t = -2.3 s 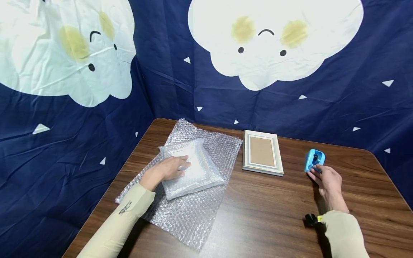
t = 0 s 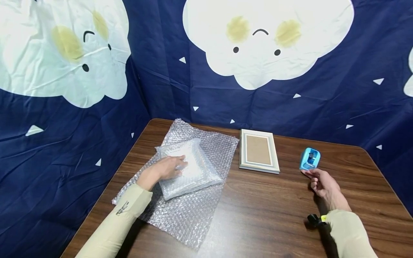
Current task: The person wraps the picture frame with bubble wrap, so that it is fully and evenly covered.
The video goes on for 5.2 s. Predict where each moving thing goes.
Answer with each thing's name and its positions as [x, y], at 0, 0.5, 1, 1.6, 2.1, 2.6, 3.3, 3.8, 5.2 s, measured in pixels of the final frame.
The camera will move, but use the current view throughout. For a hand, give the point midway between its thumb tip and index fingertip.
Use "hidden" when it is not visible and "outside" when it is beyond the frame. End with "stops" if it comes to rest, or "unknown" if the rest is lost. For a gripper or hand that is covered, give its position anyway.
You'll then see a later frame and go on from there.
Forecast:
right hand: [305, 171] [304, 171] [303, 171] [303, 172] [301, 171] [301, 172] [301, 173] [299, 174] [220, 167]

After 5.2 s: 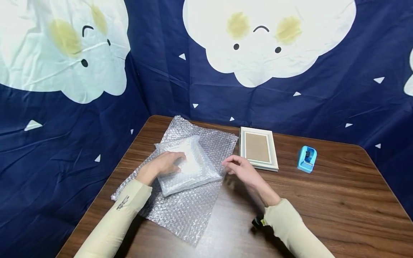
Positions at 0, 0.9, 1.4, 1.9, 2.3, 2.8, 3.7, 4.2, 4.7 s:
right hand: [218, 165] [182, 164] [180, 164] [181, 164] [181, 165] [181, 162] [180, 163] [181, 162] [185, 161]

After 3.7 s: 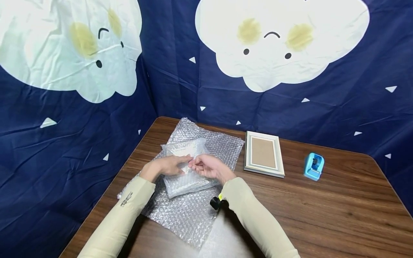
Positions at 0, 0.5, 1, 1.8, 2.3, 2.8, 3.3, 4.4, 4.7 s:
left hand: [181, 165] [183, 168] [183, 168] [184, 168] [184, 168] [184, 168] [183, 168] [162, 167] [163, 166]
right hand: [186, 164] [187, 164] [191, 163] [190, 170] [189, 171] [190, 170] [207, 159] [205, 162] [204, 162]

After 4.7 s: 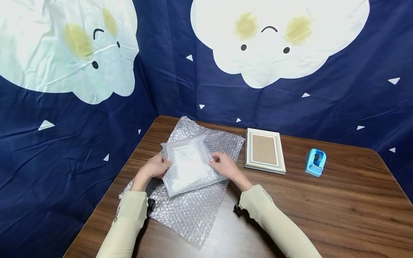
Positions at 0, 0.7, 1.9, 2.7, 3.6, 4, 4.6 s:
bubble-wrapped package: [190, 166] [208, 167] [258, 202] [267, 211] stops
left hand: [162, 165] [178, 163] [230, 190] [238, 198] [236, 188] [240, 159] [245, 158]
right hand: [204, 160] [223, 163] [278, 206] [286, 213] [294, 199] [287, 169] [281, 168]

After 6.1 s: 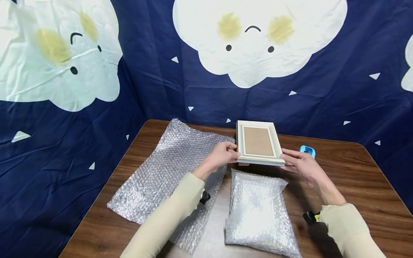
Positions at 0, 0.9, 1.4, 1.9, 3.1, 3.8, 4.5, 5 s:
white picture frame: [259, 142] [225, 142] [209, 148] [194, 154] [183, 163] stops
left hand: [233, 151] [198, 155] [181, 162] [166, 169] [156, 182] [155, 183] [156, 184] [157, 186]
right hand: [276, 152] [242, 155] [226, 161] [212, 167] [198, 171] [197, 173] stops

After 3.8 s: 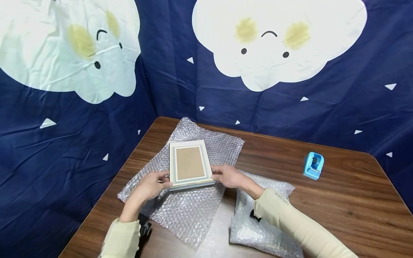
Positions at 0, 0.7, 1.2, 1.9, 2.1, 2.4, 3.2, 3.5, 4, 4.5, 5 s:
left hand: [164, 179] [165, 180] [166, 182] [168, 184] [168, 183] [167, 182] [166, 182] [166, 184] [167, 182] [166, 182] [128, 179]
right hand: [204, 172] [205, 173] [205, 174] [205, 174] [208, 170] [233, 143] [212, 156] [201, 160] [195, 169] stops

